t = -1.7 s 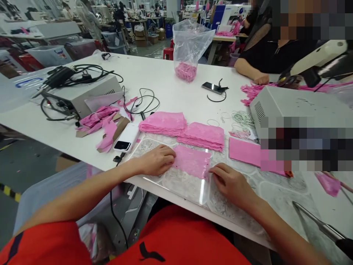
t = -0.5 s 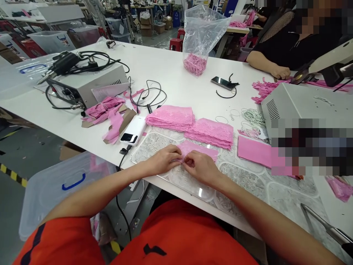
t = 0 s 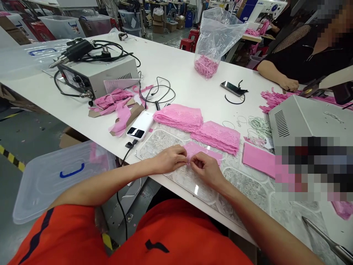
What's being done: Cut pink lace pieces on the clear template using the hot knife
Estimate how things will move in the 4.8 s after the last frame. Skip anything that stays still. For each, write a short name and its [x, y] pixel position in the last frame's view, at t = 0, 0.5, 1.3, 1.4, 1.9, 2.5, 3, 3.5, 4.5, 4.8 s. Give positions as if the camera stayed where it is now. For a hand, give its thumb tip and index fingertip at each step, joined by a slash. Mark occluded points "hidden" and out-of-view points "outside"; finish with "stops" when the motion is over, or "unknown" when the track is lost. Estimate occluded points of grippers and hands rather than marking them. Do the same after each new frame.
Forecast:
pink lace piece: [202, 152] [203, 152] [203, 159] [204, 160] [202, 152] [202, 153] [202, 154] [206, 157] [204, 160] [204, 160]
left hand: [188, 163]/[186, 164] [188, 163]/[186, 164] [187, 162]/[184, 165] [190, 163]/[188, 164] [211, 177]/[213, 176] [207, 177]/[211, 178] [207, 177]/[210, 177] [202, 172]/[208, 170] [180, 173]/[187, 169] [176, 155]/[177, 147]
right hand: [192, 162]/[192, 166] [189, 164]/[189, 165] [214, 189]/[218, 199] [222, 180]/[220, 185] [218, 176]/[214, 176] [217, 176]/[216, 178] [224, 179]/[228, 187] [229, 174]/[222, 173] [235, 210]/[226, 193] [223, 193]/[213, 180]

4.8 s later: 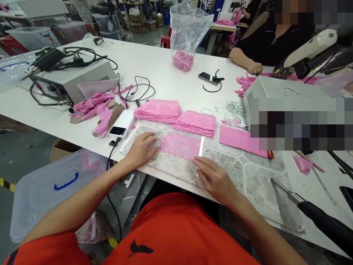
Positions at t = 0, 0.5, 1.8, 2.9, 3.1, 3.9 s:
left hand: [157, 146]/[158, 140] [168, 140]/[164, 141] [183, 120]/[182, 123] [179, 120]/[180, 122] [181, 118]/[181, 121] [190, 124]/[190, 119]
right hand: [199, 170]/[189, 161] [199, 167]/[192, 158] [208, 125]/[204, 126] [194, 124]/[192, 125] [195, 121]/[194, 123] [200, 114]/[199, 112]

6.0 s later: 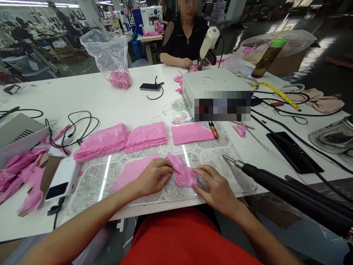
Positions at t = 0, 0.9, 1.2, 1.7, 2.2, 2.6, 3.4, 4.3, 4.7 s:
pink lace piece: [182, 172] [201, 157] [200, 159] [203, 155] [198, 143] [194, 164] [201, 163] [195, 172] [195, 172]
left hand: [170, 173]/[174, 174] [200, 169]/[198, 167] [179, 146]/[185, 147] [208, 172]/[197, 158] [181, 147]/[186, 143] [165, 170]/[171, 173] [187, 167]/[185, 171] [174, 150]/[176, 151] [178, 140]/[178, 134]
right hand: [196, 181]/[192, 174] [215, 165]/[212, 167] [215, 155]/[213, 150] [211, 146]/[210, 146] [210, 138]/[209, 138] [217, 169]/[211, 172] [217, 163]/[211, 163] [210, 155]/[208, 155] [213, 144]/[211, 147]

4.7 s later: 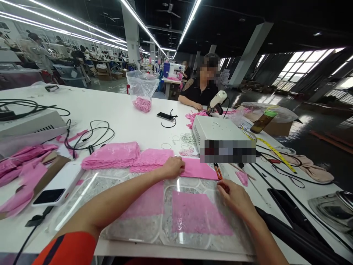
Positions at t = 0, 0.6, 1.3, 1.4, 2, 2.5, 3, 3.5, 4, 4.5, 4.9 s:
plain pink fabric piece: [197, 169] [194, 168] [194, 168] [195, 167] [198, 169] [197, 210] [199, 209] [199, 208] [199, 207] [199, 206] [195, 206]
left hand: [186, 171]/[185, 165] [186, 167]/[184, 165] [184, 167]/[182, 171] [181, 166]/[181, 172] [183, 173]/[183, 179] [178, 218]/[175, 228] [180, 220]/[177, 229] [181, 221]/[178, 228] [181, 226]/[178, 227] [179, 218]/[179, 223] [177, 219]/[177, 227]
right hand: [220, 186]/[217, 188] [200, 175]/[199, 168] [201, 174]/[199, 172] [200, 174]/[199, 172] [207, 179]/[203, 180] [216, 230]/[205, 225] [195, 232]/[193, 231] [192, 224]/[189, 229] [191, 222]/[190, 228] [194, 221]/[191, 222] [220, 210]/[214, 206]

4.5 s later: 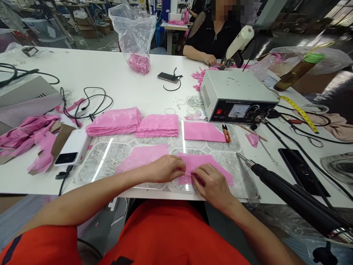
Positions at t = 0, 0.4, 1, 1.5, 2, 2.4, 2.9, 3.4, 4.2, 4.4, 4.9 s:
plain pink fabric piece: [202, 163] [199, 163] [147, 166] [155, 162] [150, 162] [153, 162] [150, 160] [145, 151] stops
plain pink fabric piece: hidden [200, 174] [200, 174] [200, 174] [200, 174] [200, 174] [200, 174] [198, 170] [202, 167] [203, 167] [205, 169]
left hand: [183, 173]/[182, 176] [180, 173]/[180, 179] [139, 136]/[145, 151] [142, 157]/[145, 156] [132, 159]/[133, 162] [133, 161]/[135, 164] [130, 158]/[131, 155] [167, 173]/[176, 168] [188, 177]/[200, 170] [187, 176]/[201, 170] [196, 172]/[207, 167]
right hand: [196, 175]/[194, 175] [223, 166]/[217, 162] [138, 157]/[129, 162] [178, 156]/[176, 159] [167, 147]/[167, 151] [174, 155]/[173, 158] [167, 144]/[166, 146] [207, 162]/[208, 157] [227, 169]/[225, 170] [228, 168]/[229, 171] [234, 174]/[231, 170]

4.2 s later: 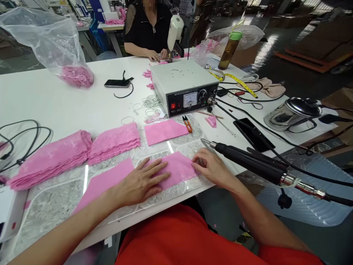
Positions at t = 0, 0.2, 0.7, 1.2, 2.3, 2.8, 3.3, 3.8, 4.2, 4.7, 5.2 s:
black hot knife: [251, 162] [251, 162] [251, 162] [251, 162] [251, 162] [251, 162] [251, 162] [251, 162] [271, 159] [293, 178] [290, 177]
left hand: [160, 189]/[171, 175] [160, 188]/[171, 175] [165, 180]/[176, 170] [175, 174]/[183, 164] [181, 181]/[195, 176] [181, 182]/[195, 174] [183, 180]/[197, 174] [183, 179]/[197, 174] [183, 179]/[197, 174] [184, 180]/[199, 176] [184, 180]/[200, 175]
right hand: [194, 164]/[194, 164] [194, 163]/[195, 165] [201, 166]/[199, 163] [204, 173]/[199, 170] [212, 175]/[205, 170] [211, 177]/[204, 171] [213, 176]/[205, 173] [224, 167]/[242, 150] [270, 155]/[255, 141] [289, 168]/[267, 162] [281, 169]/[261, 163]

